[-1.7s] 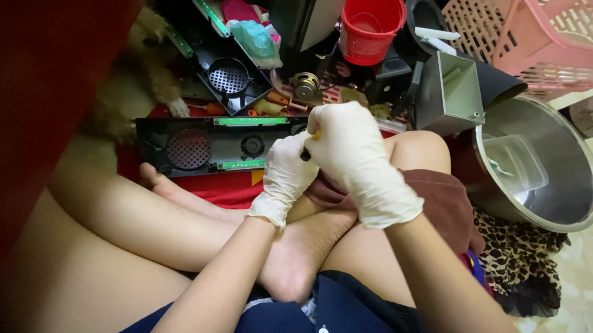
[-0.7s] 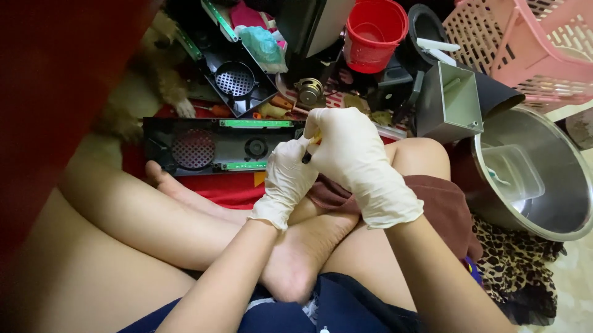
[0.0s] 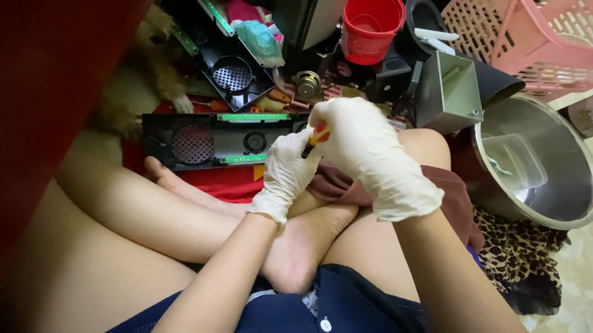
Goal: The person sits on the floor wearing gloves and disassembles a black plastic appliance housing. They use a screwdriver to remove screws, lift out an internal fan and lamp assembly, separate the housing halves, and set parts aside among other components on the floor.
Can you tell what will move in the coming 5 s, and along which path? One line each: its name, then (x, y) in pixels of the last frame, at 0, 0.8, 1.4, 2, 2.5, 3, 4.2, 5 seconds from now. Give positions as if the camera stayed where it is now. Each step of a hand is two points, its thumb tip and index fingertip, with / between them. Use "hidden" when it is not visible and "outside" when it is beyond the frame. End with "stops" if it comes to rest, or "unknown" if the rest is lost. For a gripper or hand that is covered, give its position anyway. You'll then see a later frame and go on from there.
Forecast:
yellow and red screwdriver: (318, 137) (316, 137) (319, 129) (316, 137) (307, 145) (314, 140) (311, 151) (293, 125)
left hand: (319, 148)/(316, 142) (312, 151)/(312, 139) (321, 149)/(310, 148) (318, 146)/(319, 141) (316, 148)/(317, 144) (309, 152)/(315, 143) (317, 149)/(316, 144) (299, 142)/(299, 137)
right hand: (323, 143)/(319, 129) (322, 140)/(330, 133) (317, 128)/(328, 121) (321, 142)/(325, 125) (312, 139)/(327, 132) (311, 150)/(312, 138) (308, 141)/(317, 139) (277, 127)/(291, 115)

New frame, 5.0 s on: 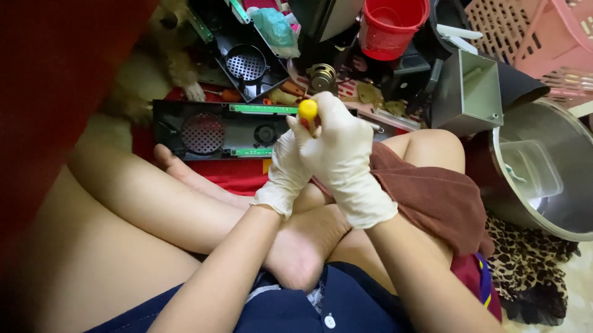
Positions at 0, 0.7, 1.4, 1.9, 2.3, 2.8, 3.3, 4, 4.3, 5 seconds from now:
yellow and red screwdriver: (309, 118) (340, 138) (335, 141) (335, 135) (338, 134) (339, 140) (399, 143) (424, 150) (418, 145) (376, 144)
left hand: (311, 137)/(312, 132) (327, 142)/(327, 143) (345, 154)/(342, 138) (335, 150)/(335, 142) (332, 150)/(332, 141) (336, 147)/(336, 141) (334, 149)/(322, 118) (352, 169)/(358, 158) (349, 175)/(358, 165) (344, 175)/(350, 166)
right hand: (291, 120)/(307, 108) (329, 145)/(345, 114) (340, 126)/(348, 128) (329, 138)/(334, 131) (330, 136)/(338, 129) (331, 129)/(355, 137) (412, 122)/(420, 133) (460, 137)/(450, 151) (447, 125)/(445, 136) (391, 120)/(395, 135)

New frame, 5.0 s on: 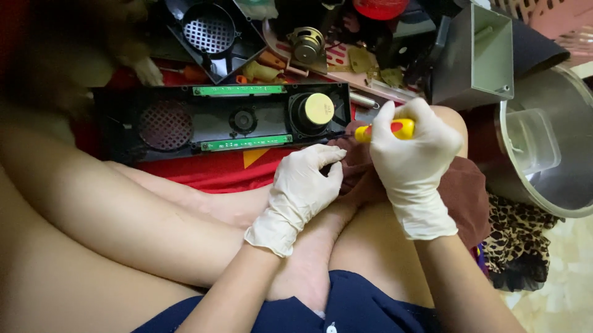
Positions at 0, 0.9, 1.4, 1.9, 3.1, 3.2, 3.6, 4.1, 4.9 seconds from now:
yellow and red screwdriver: (372, 133) (388, 133) (376, 132) (411, 129) (411, 118) (411, 118) (409, 119) (415, 108) (413, 90)
left hand: (334, 165)/(342, 154) (339, 162)/(345, 149) (340, 158)/(350, 147) (340, 158)/(349, 147) (337, 157)/(344, 149) (338, 157)/(345, 149) (338, 156)/(345, 149) (341, 143)/(350, 127) (340, 129)/(344, 94)
right hand: (391, 104)/(396, 123) (411, 112)/(413, 120) (396, 110)/(400, 115) (444, 112)/(442, 122) (437, 99)/(435, 107) (436, 99)/(434, 107) (434, 100)/(432, 108) (411, 103)/(414, 97) (426, 70)/(425, 79)

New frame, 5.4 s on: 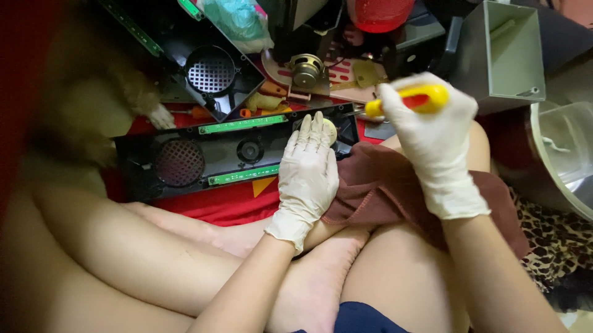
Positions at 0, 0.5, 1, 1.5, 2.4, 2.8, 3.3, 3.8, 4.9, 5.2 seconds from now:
yellow and red screwdriver: (389, 105) (364, 87) (359, 93) (362, 104) (380, 153) (373, 160) (368, 162) (352, 174) (362, 168) (368, 174)
left hand: (330, 155)/(330, 121) (331, 159)/(331, 130) (332, 162)/(331, 137) (331, 164)/(328, 139) (325, 162)/(323, 137) stops
right hand: (383, 90)/(388, 90) (354, 101)/(363, 57) (348, 112)/(349, 89) (374, 88)/(387, 79) (381, 148)/(408, 140) (374, 159)/(401, 154) (367, 157)/(397, 155) (350, 193)/(350, 167) (354, 189)/(361, 168) (357, 184)/(369, 173)

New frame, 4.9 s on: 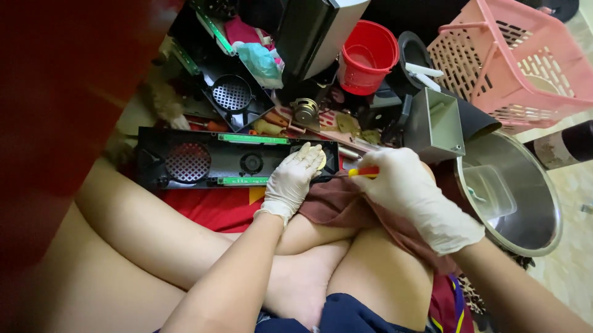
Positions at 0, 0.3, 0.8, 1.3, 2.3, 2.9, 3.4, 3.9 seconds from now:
yellow and red screwdriver: (359, 172) (362, 179) (361, 177) (350, 188) (388, 149) (382, 149) (392, 147) (399, 153)
long black plastic housing panel with speaker: (238, 161) (238, 161) (238, 161) (238, 161) (238, 161) (248, 158) (248, 151) (269, 114)
left hand: (324, 172)/(324, 155) (324, 171)/(323, 154) (324, 172)/(324, 155) (324, 171)/(323, 154) (321, 180)/(318, 135) (296, 196)/(284, 131) (296, 184)/(294, 126) (318, 134)/(292, 92)
right hand: (355, 184)/(360, 170) (355, 184)/(363, 177) (354, 180)/(373, 180) (352, 196)/(347, 183) (388, 156)/(388, 144) (385, 159)/(378, 146) (396, 155)/(391, 145) (358, 161)/(330, 152)

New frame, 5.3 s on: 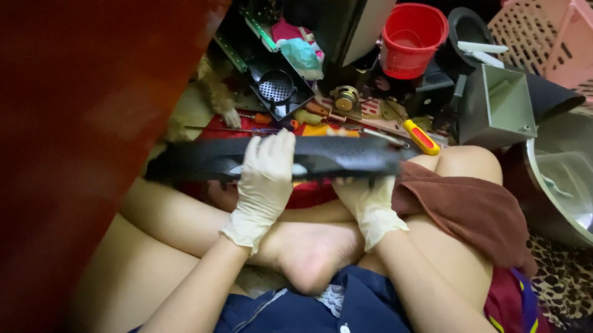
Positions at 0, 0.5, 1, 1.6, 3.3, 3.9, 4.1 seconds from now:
long black plastic housing panel with speaker: (273, 159) (279, 138) (275, 131) (268, 148) (284, 140) (255, 141) (252, 142)
left hand: (283, 150)/(295, 125) (288, 134)/(302, 111) (298, 122)/(301, 108) (294, 141)/(292, 136) (292, 134)/(309, 115) (277, 131)/(279, 114) (274, 131)/(275, 117)
right hand: (377, 158)/(358, 146) (371, 155)/(353, 146) (329, 174)/(318, 170) (334, 174)/(325, 159) (379, 137)/(376, 134) (378, 166)/(367, 150) (349, 158)/(349, 154)

